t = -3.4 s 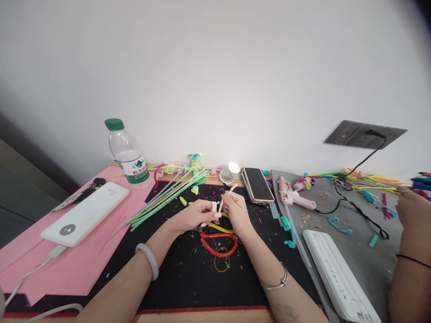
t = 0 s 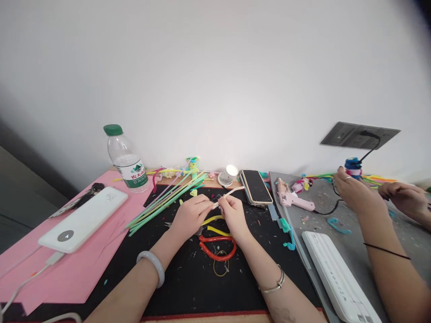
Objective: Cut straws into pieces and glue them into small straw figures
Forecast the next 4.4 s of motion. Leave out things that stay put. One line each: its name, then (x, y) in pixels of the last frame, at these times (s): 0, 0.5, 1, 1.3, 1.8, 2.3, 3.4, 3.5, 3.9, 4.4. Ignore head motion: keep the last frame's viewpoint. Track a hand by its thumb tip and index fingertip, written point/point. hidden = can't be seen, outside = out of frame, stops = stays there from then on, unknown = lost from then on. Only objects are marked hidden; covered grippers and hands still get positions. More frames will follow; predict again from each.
red and yellow scissors: (212, 236) (212, 236) (212, 236) (212, 236) (204, 232) (202, 233) (223, 219) (223, 219) stops
pale pink fuzzy straw: (228, 194) (229, 195) (225, 195) (197, 187) (186, 175) (181, 175) (203, 188) stops
left hand: (212, 206)/(215, 211) (212, 202)/(215, 200) (211, 202)/(216, 202) (196, 191)/(199, 189) (185, 184)/(187, 183) (180, 183)/(181, 180) (197, 196)/(201, 197) (199, 197)/(202, 199) (200, 200)/(203, 202) (200, 200)/(202, 203)
right hand: (220, 198)/(225, 209) (218, 197)/(218, 207) (220, 197)/(219, 207) (218, 198)/(217, 206) (222, 232)/(210, 223) (226, 243)/(215, 233) (220, 224)/(233, 232) (219, 225)/(233, 233) (217, 224)/(232, 231) (215, 224)/(229, 232)

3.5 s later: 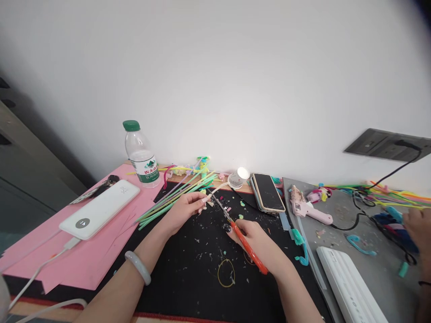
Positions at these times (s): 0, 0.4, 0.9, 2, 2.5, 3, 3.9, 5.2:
red and yellow scissors: (233, 224) (232, 224) (230, 226) hidden (237, 219) (219, 232) (223, 243) (223, 243)
short folded pale pink straw piece: hidden hidden hidden (199, 215) (214, 220) stops
left hand: (209, 199)/(211, 201) (210, 201)/(212, 204) (210, 202)/(211, 205) (202, 215)/(199, 220) (203, 199)/(203, 197) (205, 191)/(205, 190) (203, 187)/(201, 188) (219, 198)/(216, 208)

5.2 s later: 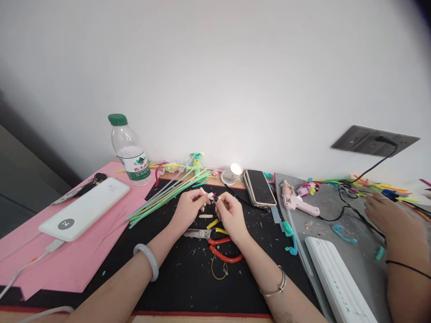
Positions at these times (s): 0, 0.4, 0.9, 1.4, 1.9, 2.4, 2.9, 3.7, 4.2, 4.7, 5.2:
pale pink fuzzy straw: (207, 195) (214, 209) (215, 225) (217, 203) (218, 203) (217, 204) (216, 203) (217, 202) (217, 203) (217, 198) (205, 212)
left hand: (212, 194)/(209, 203) (218, 209)/(209, 216) (219, 225)/(207, 233) (215, 203)/(217, 206) (213, 203)/(216, 207) (213, 202)/(214, 209) (217, 202)/(213, 210) (216, 201)/(210, 209) (217, 202)/(210, 210) (205, 189)/(201, 200) (202, 199)/(203, 196)
right hand: (217, 198)/(219, 207) (219, 201)/(224, 212) (211, 209)/(217, 220) (225, 197)/(228, 210) (225, 197)/(229, 211) (224, 198)/(229, 212) (222, 198)/(223, 210) (223, 198)/(223, 209) (223, 198)/(229, 208) (223, 197)/(227, 208) (212, 210)/(218, 219)

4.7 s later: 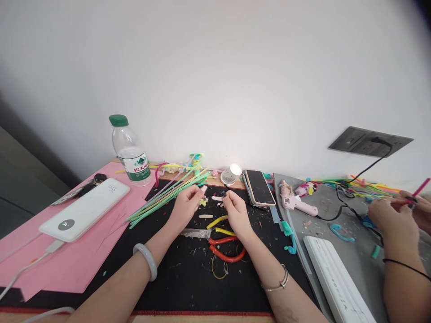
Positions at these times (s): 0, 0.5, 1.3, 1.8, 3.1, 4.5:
pale pink fuzzy straw: (218, 198) (205, 212) stops
long yellow-green fuzzy straw: hidden hidden hidden hidden (180, 179) (233, 238)
left hand: (205, 190)/(201, 201) (202, 199)/(203, 197) (184, 186)/(192, 178) (178, 182)/(179, 177) (183, 178)/(187, 172) (204, 188)/(207, 188)
right hand: (224, 197)/(227, 208) (212, 210)/(218, 219) (220, 201)/(225, 214) (221, 201)/(226, 214) (222, 200)/(224, 212) (225, 197)/(230, 215)

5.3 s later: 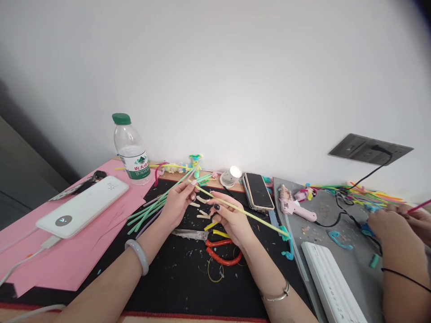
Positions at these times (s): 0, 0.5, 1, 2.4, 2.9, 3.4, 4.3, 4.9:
long yellow-green fuzzy straw: (241, 210) (265, 221) (270, 220) (244, 187) (211, 189) (241, 186) (252, 187) (254, 185)
left hand: (197, 184)/(197, 188) (204, 189)/(204, 195) (200, 187)/(201, 191) (218, 227)/(207, 231) (216, 238)/(205, 243) (205, 212)/(203, 208) (216, 205)/(217, 204) (217, 204)/(221, 201)
right hand: (218, 206)/(213, 193) (221, 200)/(219, 210) (233, 197)/(228, 206) (219, 205)/(225, 219) (208, 215)/(211, 230) (228, 200)/(228, 212) (229, 199)/(229, 212) (227, 199)/(224, 209)

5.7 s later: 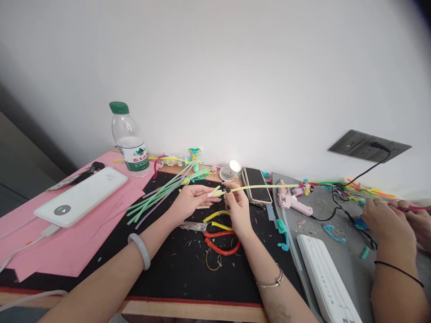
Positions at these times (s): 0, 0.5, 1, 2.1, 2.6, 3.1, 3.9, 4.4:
long yellow-green fuzzy straw: (263, 186) (259, 186) (266, 190) (263, 192) (263, 190) (261, 189) (225, 167) (217, 157)
left hand: (215, 194)/(218, 191) (214, 196)/(216, 197) (217, 201)/(214, 196) (215, 199)/(213, 202) (207, 191)/(206, 184) (211, 196)/(212, 203) (193, 182)/(197, 181) (195, 179)/(193, 180)

